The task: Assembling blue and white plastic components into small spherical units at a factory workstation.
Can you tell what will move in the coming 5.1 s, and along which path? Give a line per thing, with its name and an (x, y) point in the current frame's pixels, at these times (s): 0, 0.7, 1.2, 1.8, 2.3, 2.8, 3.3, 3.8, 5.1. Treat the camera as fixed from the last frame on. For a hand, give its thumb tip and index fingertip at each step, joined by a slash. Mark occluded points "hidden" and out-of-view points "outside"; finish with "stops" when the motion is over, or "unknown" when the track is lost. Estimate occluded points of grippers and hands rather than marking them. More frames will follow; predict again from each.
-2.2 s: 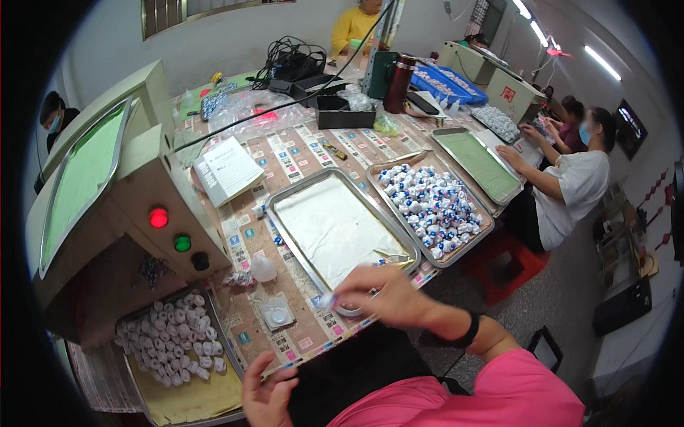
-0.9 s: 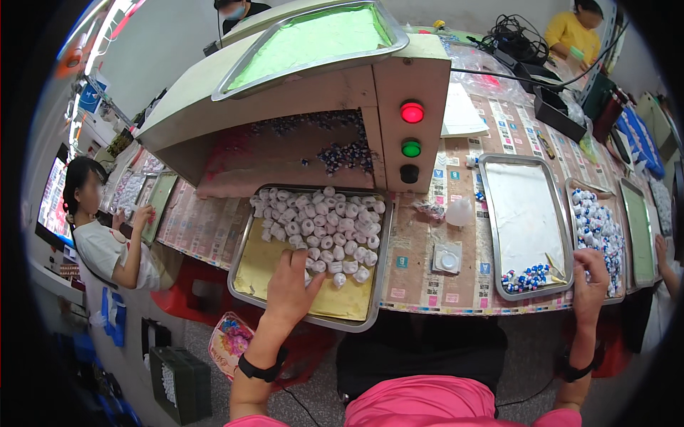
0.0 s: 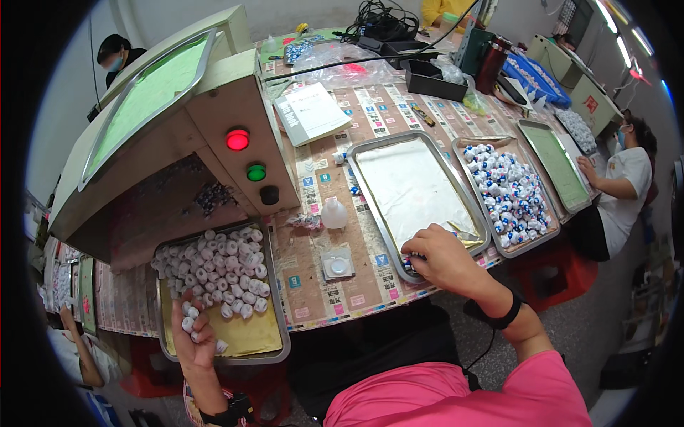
handful of white plastic shells: (191, 320) (254, 341) (285, 341) (287, 348) (278, 353) (309, 349) (326, 346) (327, 346) (330, 354)
small blue plastic component: hidden (379, 274) (368, 273) (349, 265) (346, 266) (338, 299) (341, 313) (347, 321) hidden
left hand: (176, 304)/(187, 289) (237, 319)/(251, 309) (266, 324)/(282, 310) (270, 328)/(280, 312) (267, 331)/(281, 316) (294, 325)/(311, 315) (319, 323)/(333, 311) (330, 330)/(338, 311) (324, 342)/(340, 324)
right hand: (415, 258)/(409, 250) (386, 282)/(382, 273) (372, 282)/(366, 268) (359, 269)/(350, 262) (354, 267)/(349, 262) (346, 303)/(340, 292) (348, 317)/(341, 308) (356, 323)/(350, 315) (524, 190)/(526, 184)

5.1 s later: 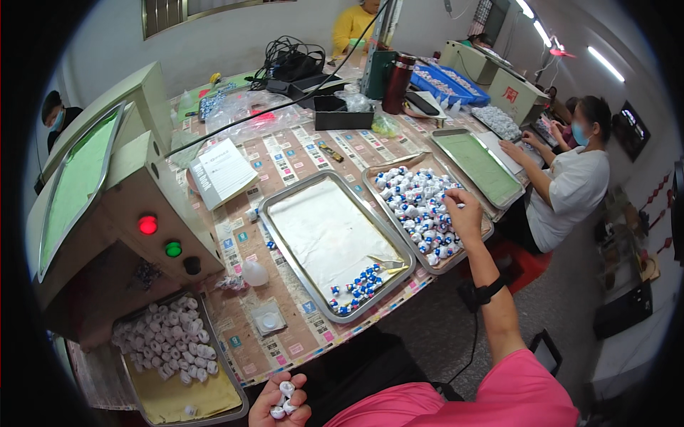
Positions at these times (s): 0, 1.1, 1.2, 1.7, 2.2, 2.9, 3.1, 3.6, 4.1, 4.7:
handful of white plastic shells: (283, 401) (279, 395) (279, 395) (280, 395) (278, 390) (279, 381) (280, 379) (272, 396) stops
small blue plastic component: hidden (317, 320) (304, 322) (273, 320) (275, 323) (294, 368) (298, 365) (369, 251) hidden hidden
left hand: (274, 391)/(284, 373) (270, 385)/(274, 369) (269, 383)/(275, 369) (272, 385)/(278, 370) (273, 380)/(277, 363) (287, 374)/(287, 359) (291, 373)/(288, 359) (262, 380)/(272, 365) (267, 377)/(278, 364) (273, 388)/(274, 370)
right hand: (445, 201)/(446, 194) (322, 319)/(313, 312) (309, 328)/(301, 321) (281, 321)/(276, 317) (285, 323)/(277, 318) (302, 368)/(292, 360) (306, 367)/(295, 359) (377, 254)/(376, 247) (438, 208)/(438, 200) (347, 279)/(342, 271)

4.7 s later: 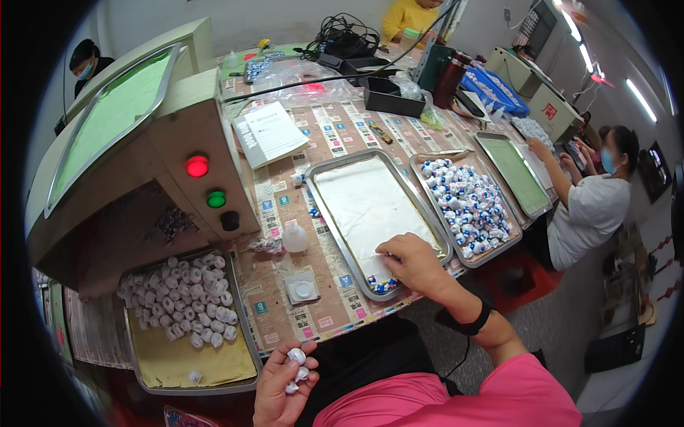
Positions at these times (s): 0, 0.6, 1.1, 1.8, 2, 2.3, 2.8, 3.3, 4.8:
handful of white plastic shells: (297, 369) (295, 361) (292, 366) (297, 364) (295, 362) (300, 355) (301, 355) (305, 348) (302, 362)
small blue plastic component: hidden (345, 293) (319, 290) (310, 293) (308, 295) (312, 335) (321, 340) (324, 338) hidden
left hand: (295, 361)/(299, 342) (291, 351)/(296, 330) (284, 355)/(291, 337) (295, 354)/(298, 339) (293, 351)/(295, 334) (299, 345)/(302, 329) (311, 346)/(310, 330) (316, 343)/(313, 325) (296, 355)/(299, 339)
right hand: (385, 259)/(381, 251) (351, 296)/(339, 287) (325, 294)/(318, 284) (314, 288)/(308, 282) (318, 295)/(311, 289) (324, 335)/(313, 327) (330, 341)/(321, 331) (340, 338)/(330, 330) (398, 265)/(394, 256)

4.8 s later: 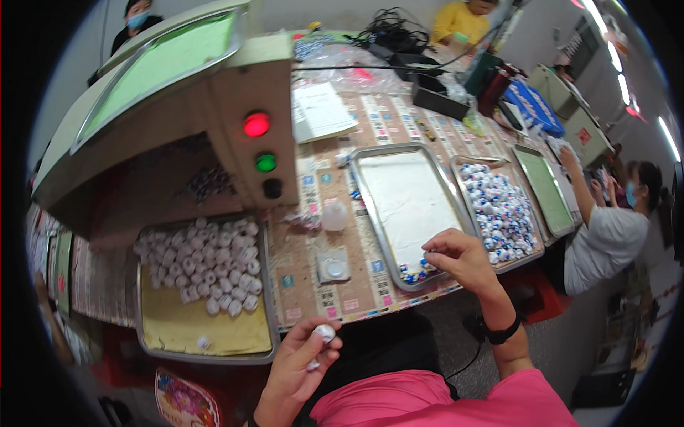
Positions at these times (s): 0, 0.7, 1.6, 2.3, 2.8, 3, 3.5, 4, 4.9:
handful of white plastic shells: (321, 342) (320, 338) (332, 338) (315, 355) (326, 340) (327, 337) (319, 341) (315, 340) (312, 336)
small blue plastic component: (425, 255) (337, 269) (346, 323) (406, 267) hidden hidden hidden hidden hidden
small blue plastic component: hidden hidden hidden hidden hidden hidden hidden (393, 271) (354, 267)
left hand: (316, 333)/(321, 318) (316, 332)/(323, 316) (333, 330)/(337, 311) (309, 328)/(319, 312) (324, 340)/(326, 323) (327, 337)/(329, 322) (312, 336)/(317, 330) (299, 330)/(317, 322) (305, 339)/(313, 320)
right hand: (429, 258)/(426, 249) (345, 272)/(343, 266) (354, 324)/(350, 315) (417, 270)/(415, 264) (512, 247)/(514, 241) (487, 246)/(486, 239) (436, 254)/(433, 249) (401, 275)/(394, 263) (359, 273)/(353, 262)

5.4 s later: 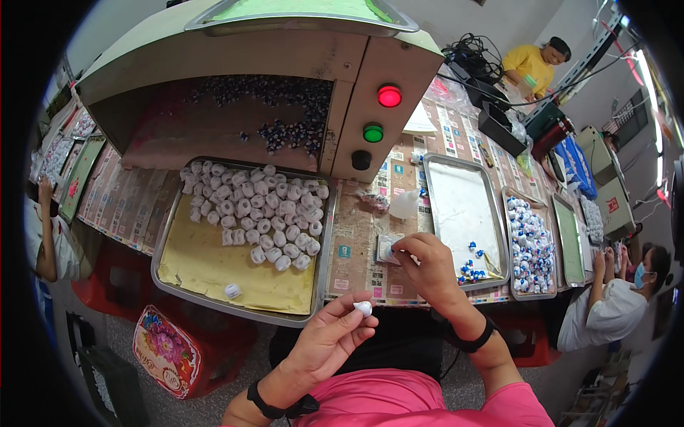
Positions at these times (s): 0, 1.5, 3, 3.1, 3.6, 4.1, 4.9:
handful of white plastic shells: (362, 310) (390, 318) hidden hidden hidden hidden hidden
small blue plastic component: (393, 251) (400, 317) hidden hidden hidden hidden hidden
handful of white plastic shells: hidden hidden (246, 264) (247, 266) (229, 265) (244, 277) (359, 313)
left hand: (355, 311)/(365, 296) (387, 327)/(389, 306) (261, 273)/(247, 240) (257, 270)/(247, 239) (221, 238)/(236, 235) (231, 253)/(252, 242) (359, 296)/(367, 282)
right hand: (401, 253)/(400, 247) (411, 322)/(408, 312) (538, 252)/(548, 246) (538, 252)/(547, 246) (479, 255)/(479, 246) (468, 247)/(466, 239) (428, 276)/(420, 264)

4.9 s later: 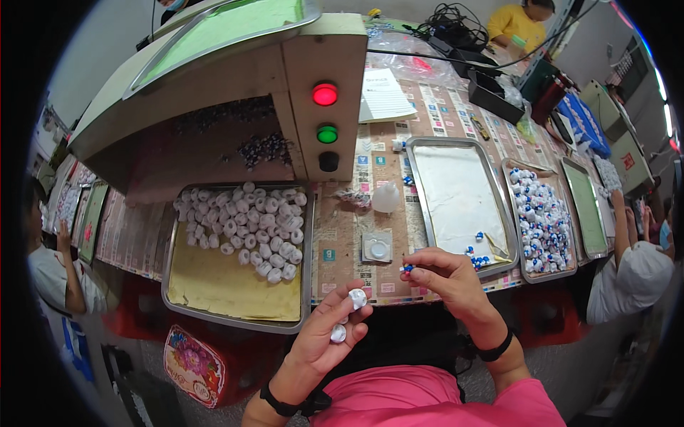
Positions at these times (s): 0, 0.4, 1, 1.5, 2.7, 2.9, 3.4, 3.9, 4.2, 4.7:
handful of white plastic shells: (347, 316) (345, 316) (342, 320) (347, 313) (344, 308) (329, 323) (350, 321) (337, 326) stops
small blue plastic component: (407, 269) (401, 257) (379, 247) (382, 258) (405, 288) (536, 235) hidden hidden hidden hidden
small blue plastic component: hidden hidden hidden hidden hidden hidden hidden hidden (442, 255) (384, 257)
left hand: (344, 299)/(354, 284) (345, 305)/(354, 283) (346, 308)/(355, 289) (353, 302)/(361, 285) (362, 302)/(361, 279) (335, 303)/(345, 290) (351, 304)/(360, 294) (337, 314)/(345, 298) (341, 305)/(352, 290) (346, 316)/(353, 300)
right hand: (414, 272)/(406, 260) (406, 261)/(402, 249) (387, 250)/(384, 244) (392, 260)/(389, 251) (424, 291)/(421, 280) (537, 238)/(540, 235) (556, 251)/(557, 245) (476, 239)/(474, 233) (447, 260)/(443, 250) (391, 262)/(386, 255)

